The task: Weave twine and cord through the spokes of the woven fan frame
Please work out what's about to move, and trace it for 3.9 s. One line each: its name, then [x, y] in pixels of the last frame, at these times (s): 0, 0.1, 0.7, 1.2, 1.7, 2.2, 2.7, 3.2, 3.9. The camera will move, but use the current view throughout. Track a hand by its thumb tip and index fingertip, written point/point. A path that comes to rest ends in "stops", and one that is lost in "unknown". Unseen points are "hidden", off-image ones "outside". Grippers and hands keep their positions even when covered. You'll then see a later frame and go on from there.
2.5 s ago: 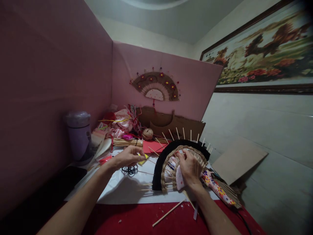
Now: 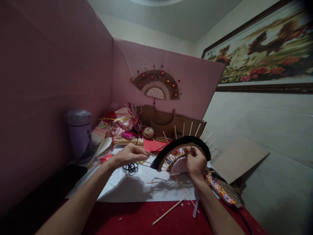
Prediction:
left hand: [148, 158]/[149, 160] [149, 159]/[149, 161] [151, 154]/[146, 161] [151, 151]/[143, 160] [152, 152]/[144, 161] [153, 152]/[146, 162] [148, 150]/[148, 150] unknown
right hand: [185, 147]/[188, 149] [185, 147]/[188, 149] [185, 148]/[190, 146] [175, 151]/[174, 153] [174, 153]/[175, 149] [176, 152]/[177, 150] [180, 150]/[183, 148] [181, 149]/[184, 148] [182, 147]/[185, 148]

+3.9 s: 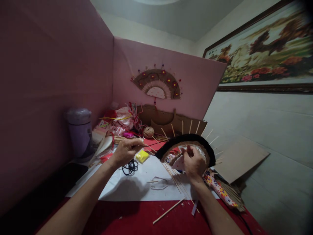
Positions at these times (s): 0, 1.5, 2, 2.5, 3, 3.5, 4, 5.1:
black cord: [130, 167] [123, 156] [124, 157] [121, 157] [133, 170] [131, 169] [124, 157] [124, 156]
left hand: [143, 146]/[145, 147] [151, 157]/[154, 158] [152, 157]/[153, 159] [150, 152]/[152, 152] [144, 144]/[145, 147] [147, 145]/[143, 149] [156, 156]/[153, 158] [151, 162]/[147, 166]

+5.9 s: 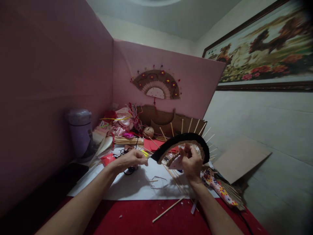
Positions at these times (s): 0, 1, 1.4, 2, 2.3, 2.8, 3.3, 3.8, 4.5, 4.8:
woven fan frame with wooden spokes: [181, 150] [179, 151] [179, 151] [178, 151] [178, 152] [176, 153] stops
left hand: [149, 161]/[147, 167] [147, 151]/[144, 154] [146, 148]/[141, 150] [145, 148]/[141, 149] [145, 148]/[140, 151] [142, 148]/[141, 150] [143, 150]/[141, 152] [144, 149]/[141, 152] [147, 150]/[142, 153] [143, 143]/[136, 150]
right hand: [180, 147]/[183, 148] [177, 149]/[180, 149] [178, 149]/[180, 148] [177, 149]/[179, 148] [175, 149]/[177, 148] [175, 151]/[176, 149] [174, 152]/[175, 150] stops

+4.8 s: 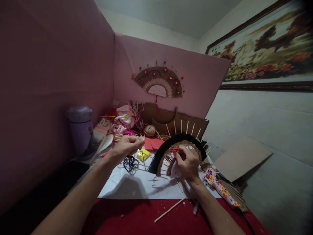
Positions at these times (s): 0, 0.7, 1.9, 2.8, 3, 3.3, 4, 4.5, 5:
woven fan frame with wooden spokes: [178, 153] [174, 155] [172, 155] [184, 147] [184, 146] [185, 147] [184, 147] [176, 151] [172, 154]
black cord: [130, 164] [128, 165] [123, 155] [126, 158] [126, 158] [127, 158] [126, 157] [139, 169] [126, 157]
left hand: [146, 142]/[138, 149] [151, 143]/[145, 144] [153, 149]/[147, 153] [154, 154]/[156, 154] [154, 153]/[157, 152] [158, 154]/[159, 157] [154, 154]/[152, 158] [143, 142]/[136, 149] [157, 155]/[157, 152]
right hand: [175, 151]/[176, 149] [171, 153]/[172, 152] [172, 153]/[173, 152] [184, 146]/[185, 145] [184, 145]/[186, 145] [184, 145]/[186, 146] [185, 146]/[187, 146] [176, 150]/[178, 149] [173, 153]/[174, 152]

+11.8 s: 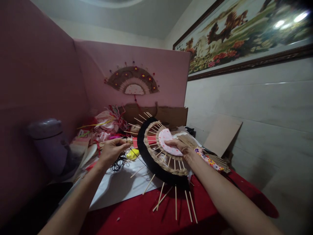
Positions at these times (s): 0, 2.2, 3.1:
woven fan frame with wooden spokes: [159, 154] [161, 160] [160, 161]
left hand: [132, 144]/[128, 147] [126, 140]/[121, 144] [125, 143]/[121, 147]
right hand: [163, 139]/[159, 142] [165, 151]/[162, 151] [165, 151]/[160, 151]

